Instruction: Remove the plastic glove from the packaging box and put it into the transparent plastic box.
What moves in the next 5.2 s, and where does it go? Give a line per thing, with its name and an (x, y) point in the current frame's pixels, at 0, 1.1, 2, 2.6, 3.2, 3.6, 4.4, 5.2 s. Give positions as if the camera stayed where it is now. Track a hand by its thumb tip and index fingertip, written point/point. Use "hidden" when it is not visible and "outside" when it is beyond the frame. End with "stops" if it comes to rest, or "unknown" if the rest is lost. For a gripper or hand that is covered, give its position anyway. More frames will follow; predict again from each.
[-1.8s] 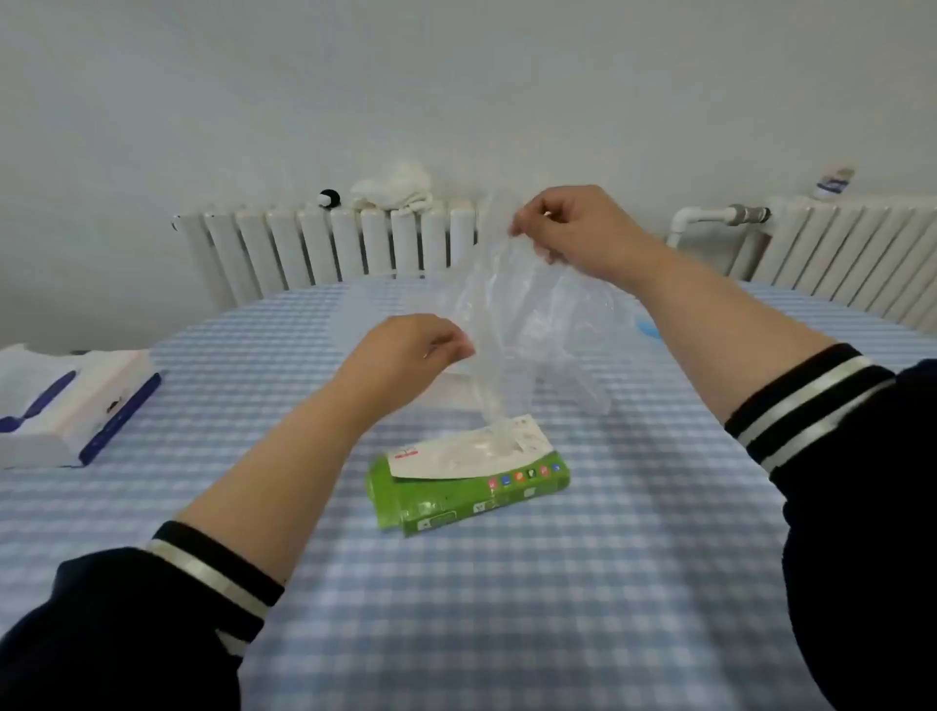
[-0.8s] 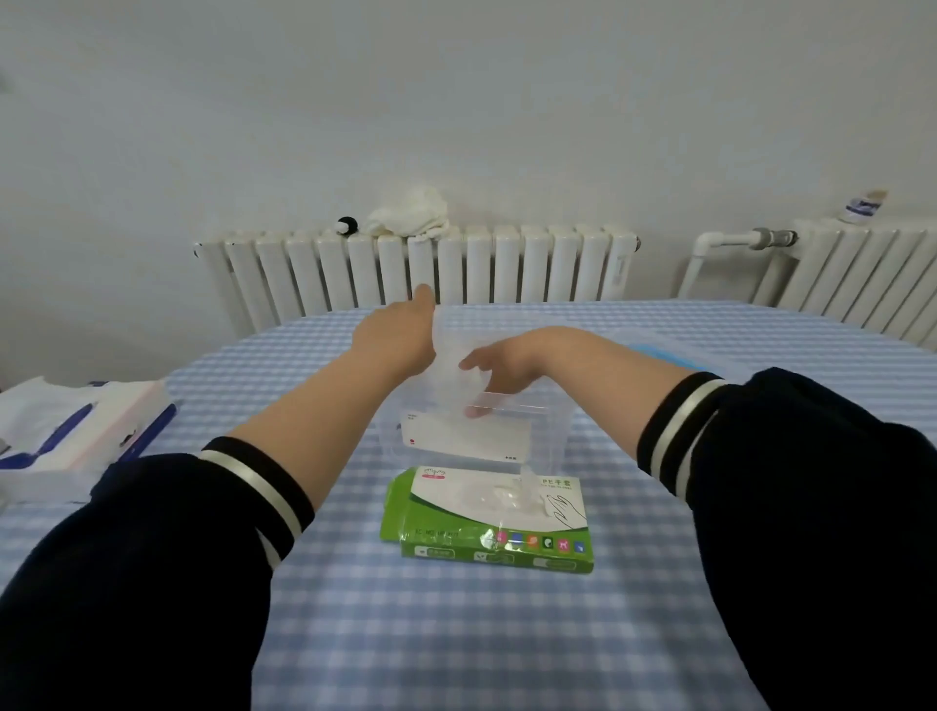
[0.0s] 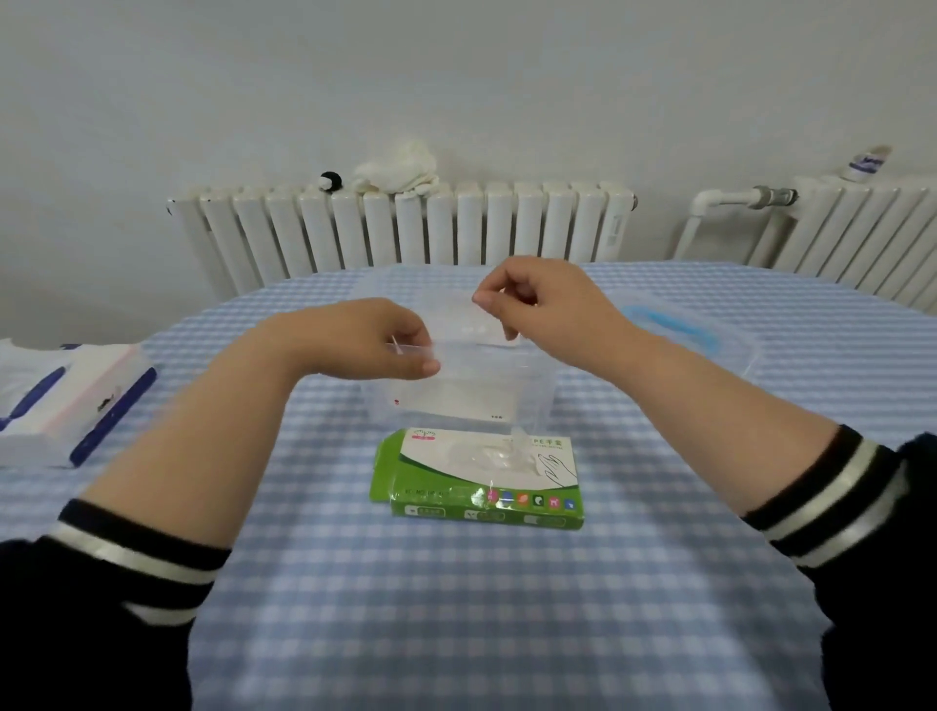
clear plastic glove: (509, 452) (505, 439) (507, 440) (512, 441) (519, 442) (518, 433) (485, 456) (503, 344)
left hand: (443, 363)/(431, 367) (523, 497)/(503, 431) (515, 500)/(494, 435) (519, 498)/(495, 436) (521, 500)/(497, 433) (521, 501)/(491, 424) (512, 498)/(480, 413) (487, 419)/(443, 359)
right hand: (478, 297)/(480, 308) (515, 386)/(510, 407) (513, 409)/(532, 446) (521, 385)/(526, 415) (539, 367)/(527, 354) (531, 354)/(516, 343) (494, 440)/(494, 453) (599, 311)/(573, 278)

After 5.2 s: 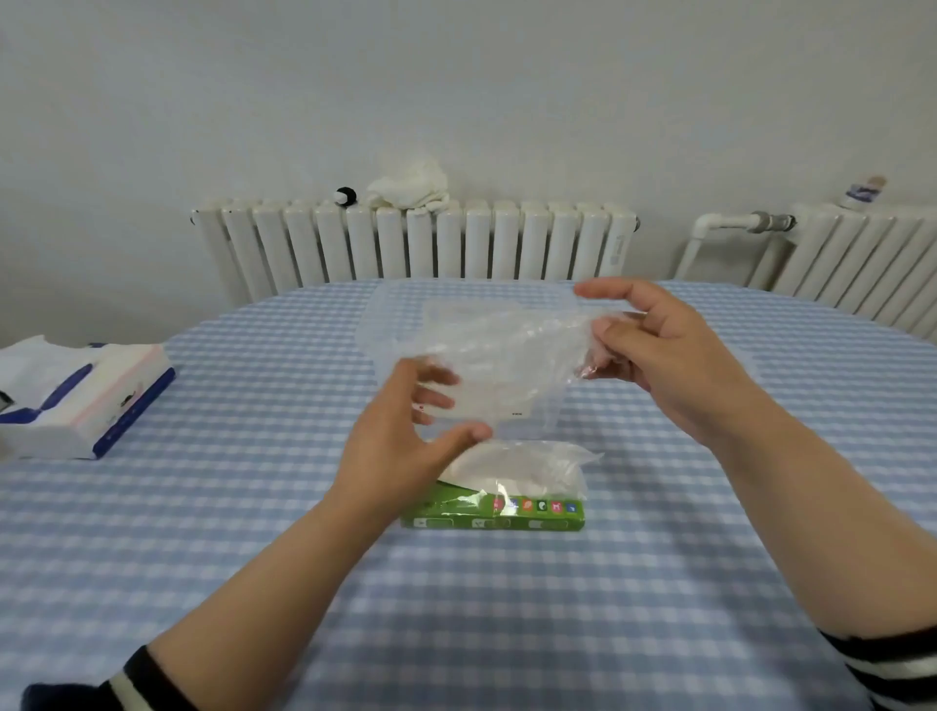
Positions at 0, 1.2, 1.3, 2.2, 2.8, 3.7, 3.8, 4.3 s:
clear plastic glove: (505, 352) (482, 300) (471, 307) (476, 354) hidden hidden hidden hidden
clear plastic glove: (534, 466) (534, 466) (534, 466) (534, 466) (493, 456) (517, 434) (517, 432) (541, 400)
left hand: (488, 420)/(449, 365) (416, 282)/(401, 264) (404, 295)/(390, 274) (462, 364)/(459, 373) (510, 487)/(493, 418) (516, 511)/(490, 420) (516, 509)/(489, 419) (521, 513)/(492, 410)
right hand: (594, 324)/(571, 293) (498, 260)/(515, 268) (479, 274)/(494, 278) (494, 316)/(491, 305) (494, 448)/(498, 441) (500, 386)/(506, 379) (504, 378)/(507, 370) (523, 318)/(558, 333)

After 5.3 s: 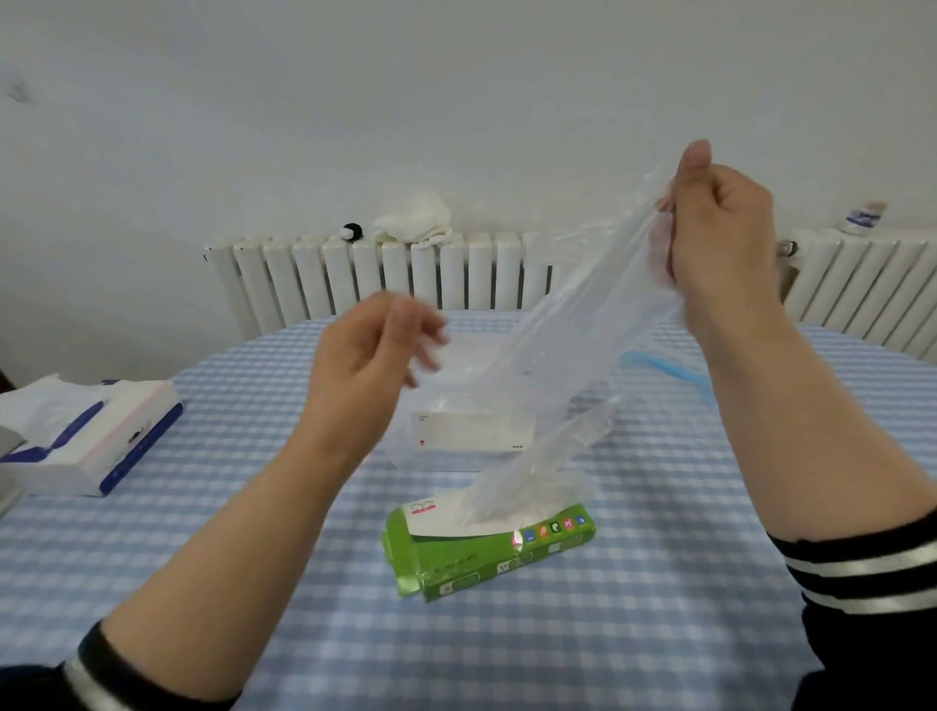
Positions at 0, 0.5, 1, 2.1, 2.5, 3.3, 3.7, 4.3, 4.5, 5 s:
clear plastic glove: (586, 315) (477, 233) (460, 346) hidden hidden hidden hidden hidden hidden hidden
clear plastic glove: (539, 469) (539, 469) (539, 469) (539, 469) (513, 437) (535, 409) (531, 355) (498, 345) (485, 349) (464, 385)
left hand: (414, 304)/(436, 325) (456, 184)/(480, 187) (412, 320)/(405, 282) (487, 376)/(478, 367) (516, 564)/(498, 479) (550, 349)/(530, 275) (473, 310)/(488, 321) (449, 315)/(427, 286) (423, 323)/(410, 298) (402, 359)/(413, 314)
right hand: (698, 134)/(662, 206) (500, 172)/(477, 160) (474, 375)/(468, 347) (513, 424)/(485, 415) (533, 384)/(520, 404) (516, 339)/(517, 309) (555, 300)/(559, 312) (486, 283)/(504, 291) (472, 300)/(486, 275) (475, 425)/(473, 407)

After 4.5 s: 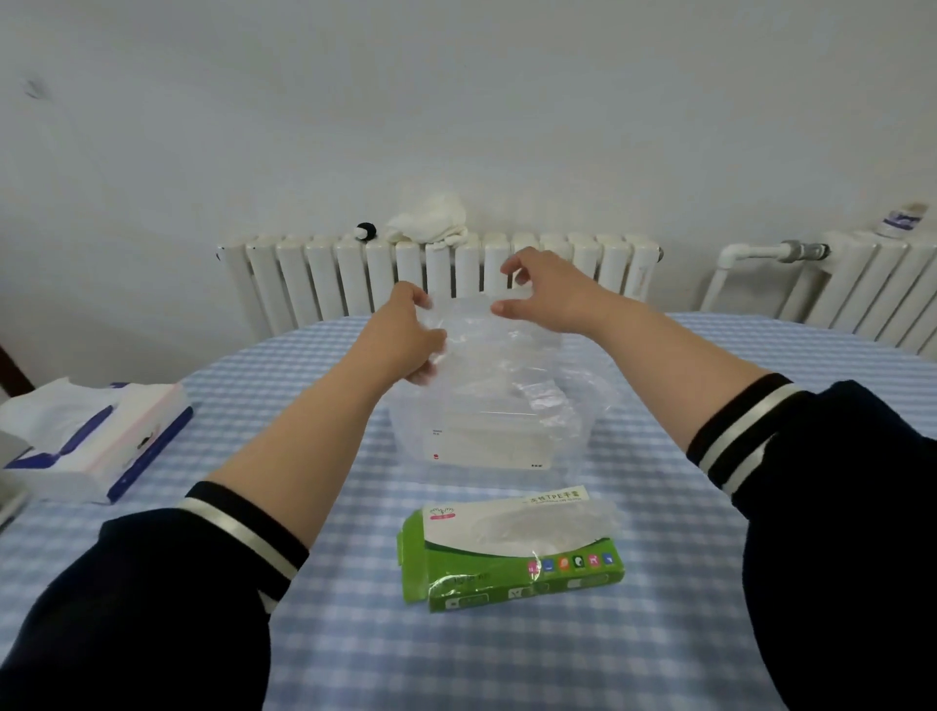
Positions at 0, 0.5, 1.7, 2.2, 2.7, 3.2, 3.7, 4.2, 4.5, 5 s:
clear plastic glove: (505, 359) (483, 396) hidden hidden hidden hidden hidden hidden hidden hidden
clear plastic glove: (549, 523) (549, 523) (531, 503) (544, 459) (603, 365) (545, 411) (513, 354) (491, 364) (478, 375) (479, 397)
left hand: (440, 331)/(428, 304) (418, 367)/(429, 320) (552, 569)/(515, 472) (549, 577)/(508, 467) (544, 570)/(503, 473) (576, 332)/(560, 327) (457, 280)/(441, 279) (399, 355)/(425, 354) (425, 387)/(421, 380) (435, 427)/(424, 401)
right hand: (493, 307)/(506, 280) (494, 439)/(491, 418) (521, 467)/(521, 482) (573, 369)/(569, 400) (647, 200)/(633, 245) (600, 209)/(558, 253) (563, 351)/(556, 344) (488, 337)/(508, 326) (493, 404)/(491, 356) (500, 430)/(510, 430)

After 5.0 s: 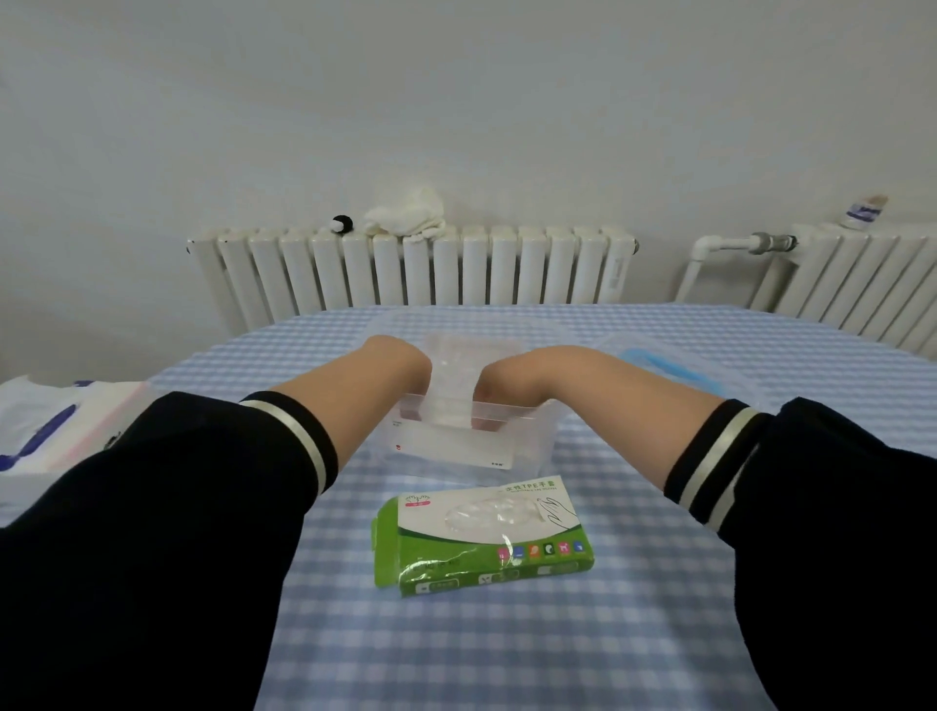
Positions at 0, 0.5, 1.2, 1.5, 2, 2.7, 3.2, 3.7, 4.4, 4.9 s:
clear plastic glove: hidden hidden hidden hidden hidden hidden (476, 508) (499, 403) (527, 538) (476, 367)
left hand: (413, 419)/(402, 394) (478, 402)/(468, 413) (499, 554)/(472, 470) (503, 553)/(491, 496) (502, 559)/(477, 467) (502, 562)/(484, 497) (498, 560)/(486, 512) (476, 488)/(465, 437) (551, 439)/(536, 429) (417, 271)/(420, 278)
right hand: (477, 420)/(487, 420) (476, 470)/(485, 470) (487, 496)/(493, 506) (478, 481)/(485, 486) (471, 502)/(480, 509) (484, 509)/(488, 524) (490, 486)/(477, 500) (555, 369)/(554, 388) (524, 434)/(535, 486) (549, 341)/(557, 330)

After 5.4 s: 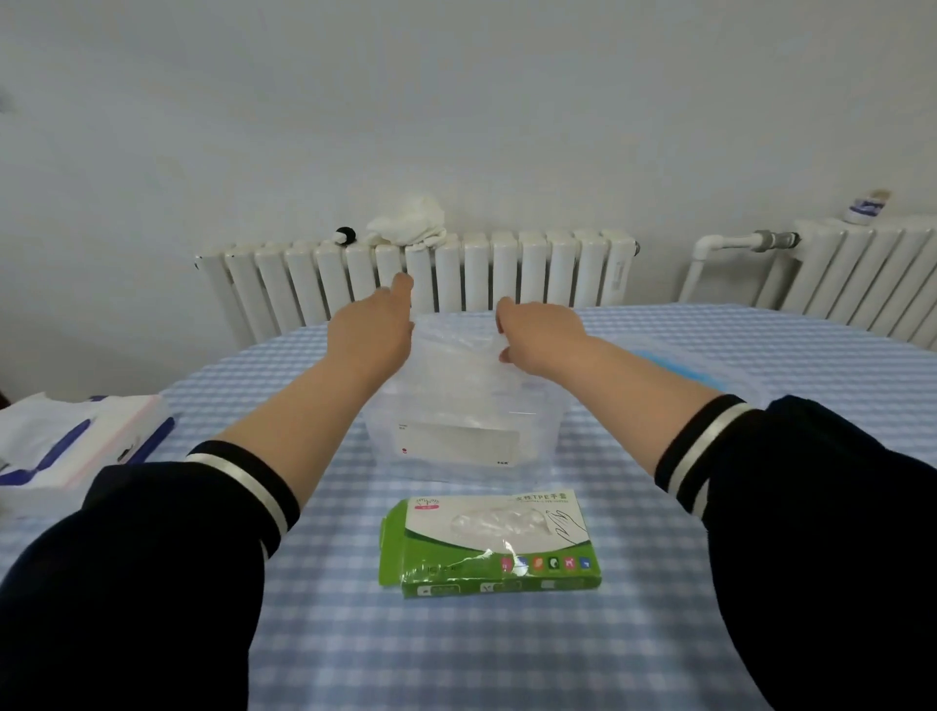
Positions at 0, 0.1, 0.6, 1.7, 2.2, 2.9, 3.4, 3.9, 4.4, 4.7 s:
clear plastic glove: (460, 367) (458, 371) (469, 403) (469, 411) hidden hidden hidden hidden hidden hidden
clear plastic glove: hidden hidden hidden hidden hidden (485, 522) (490, 508) (517, 487) (513, 385) (511, 419)
left hand: (402, 315)/(397, 283) (413, 322)/(410, 291) (435, 427)/(438, 417) (437, 381)/(437, 386) (489, 522)/(478, 469) (503, 568)/(496, 505) (499, 565)/(491, 514) (505, 570)/(493, 512) (463, 421)/(497, 424) (425, 395)/(436, 387)
right hand: (505, 346)/(510, 320) (500, 354)/(500, 326) (500, 381)/(497, 349) (482, 354)/(482, 357) (488, 526)/(488, 488) (489, 494)/(506, 502) (470, 515)/(497, 507) (522, 432)/(518, 452) (597, 309)/(574, 313) (603, 335)/(581, 335)

